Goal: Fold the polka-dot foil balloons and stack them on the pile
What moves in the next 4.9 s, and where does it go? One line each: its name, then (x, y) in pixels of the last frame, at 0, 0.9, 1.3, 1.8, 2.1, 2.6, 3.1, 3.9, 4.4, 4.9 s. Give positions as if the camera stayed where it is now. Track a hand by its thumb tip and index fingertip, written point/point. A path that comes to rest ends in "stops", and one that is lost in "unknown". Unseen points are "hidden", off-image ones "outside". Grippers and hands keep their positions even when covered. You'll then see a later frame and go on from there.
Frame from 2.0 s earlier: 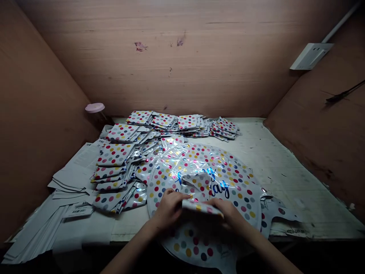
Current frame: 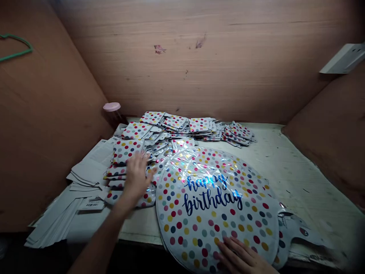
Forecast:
polka-dot foil balloon: (214, 199) (214, 194) (212, 196) (205, 174) (206, 176) (206, 189) (205, 172) (212, 173) (210, 169) (209, 180)
left hand: (156, 170)/(151, 156) (204, 246)/(210, 245) (202, 247)/(208, 243) (201, 268)/(204, 270) (182, 212)/(173, 183) (161, 189)/(167, 189) (164, 179)/(163, 168) (195, 199)/(199, 181) (171, 181)/(181, 176) (164, 181)/(168, 179)

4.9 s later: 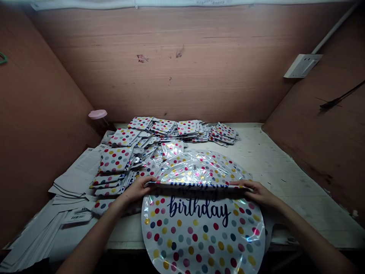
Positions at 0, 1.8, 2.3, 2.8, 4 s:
polka-dot foil balloon: (197, 179) hidden (196, 213) (189, 183) (193, 222)
right hand: (241, 191)/(237, 190) (200, 179)/(203, 162) (208, 226)/(200, 222) (202, 187)/(200, 190) (213, 269)/(198, 230)

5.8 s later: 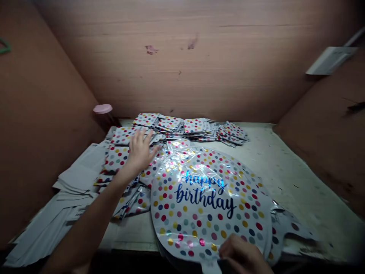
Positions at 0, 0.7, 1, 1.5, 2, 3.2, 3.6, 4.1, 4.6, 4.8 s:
polka-dot foil balloon: (206, 199) (210, 194) (201, 187) (200, 202) (205, 181) (207, 181) (212, 183) (212, 187) (210, 180) (208, 175)
left hand: (163, 152)/(157, 140) (190, 232)/(194, 234) (186, 264)/(187, 256) (209, 231)/(217, 225) (192, 264)/(195, 250) (156, 184)/(156, 178) (192, 214)/(194, 189) (166, 205)/(180, 190) (162, 187)/(165, 186) (161, 172)/(164, 171)
right hand: (225, 248)/(227, 255) (221, 219)/(226, 218) (216, 168)/(222, 171) (216, 219)/(214, 225) (215, 158)/(216, 161) (243, 184)/(246, 191) (242, 186)/(243, 184) (247, 206)/(231, 196) (252, 192)/(248, 190) (244, 175)/(245, 175)

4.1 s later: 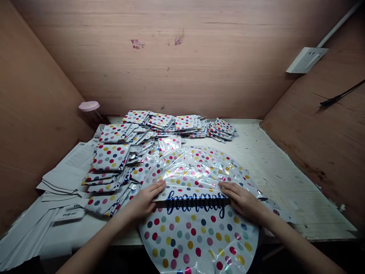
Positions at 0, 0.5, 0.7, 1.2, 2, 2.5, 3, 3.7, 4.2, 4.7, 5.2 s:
polka-dot foil balloon: (194, 177) (192, 170) (192, 165) (197, 172) (191, 167) (188, 164) (192, 162) (238, 169) (200, 202) (198, 209) (196, 182)
left hand: (155, 200)/(169, 184) (151, 183)/(155, 182) (151, 168)/(154, 167) (152, 188)/(151, 186) (152, 167)/(151, 169) (199, 180)/(199, 163) (196, 166)/(198, 156) (201, 138)/(215, 128) (181, 202)/(193, 183) (188, 207)/(195, 203) (179, 193)/(178, 184)
right hand: (232, 196)/(218, 187) (237, 182)/(234, 181) (230, 166)/(231, 167) (248, 180)/(248, 180) (231, 165)/(228, 164) (225, 157)/(227, 158) (195, 190)/(196, 171) unknown

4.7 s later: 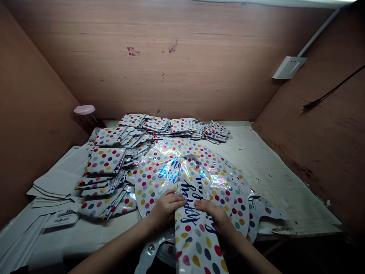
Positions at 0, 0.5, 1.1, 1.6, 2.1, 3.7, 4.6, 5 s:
polka-dot foil balloon: (193, 209) (192, 183) (189, 189) (190, 210) (191, 196) (112, 134) stops
polka-dot foil balloon: (188, 177) (188, 177) (188, 177) (188, 177) (188, 177) (163, 181) (183, 189) (179, 188)
left hand: (183, 208)/(190, 204) (174, 194)/(173, 185) (180, 203)/(181, 190) (178, 222)/(189, 220) (176, 198)/(177, 190) (151, 170)/(154, 153) (166, 230)/(170, 229) (166, 259)/(171, 263)
right hand: (200, 217)/(194, 208) (203, 188)/(203, 193) (188, 199)/(183, 181) (211, 243)/(197, 229) (204, 193)/(204, 202) (200, 245)/(187, 235) (205, 247)/(195, 241) (198, 174)/(197, 179)

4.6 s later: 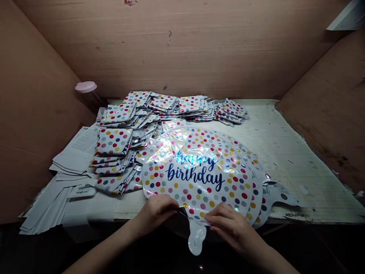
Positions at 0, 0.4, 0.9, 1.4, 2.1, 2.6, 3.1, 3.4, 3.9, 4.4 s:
polka-dot foil balloon: (197, 175) (192, 173) (193, 161) (199, 154) (202, 164) (201, 166) (197, 165) (195, 164) (198, 162) (198, 157)
left hand: (176, 209)/(180, 209) (176, 234)/(180, 237) (156, 183)/(160, 170) (153, 165)/(157, 166) (184, 185)/(184, 166) (183, 186)/(183, 167) (162, 188)/(171, 172) (142, 183)/(154, 173) (152, 177)/(157, 170) (155, 171)/(158, 166)
right hand: (215, 229)/(204, 222) (209, 157)/(208, 163) (212, 186)/(206, 187) (243, 171)/(239, 176) (250, 182)/(255, 182) (253, 209)/(235, 205) (234, 187)/(220, 175) (247, 183)/(232, 172) (248, 177)/(245, 174) (246, 161)/(248, 160)

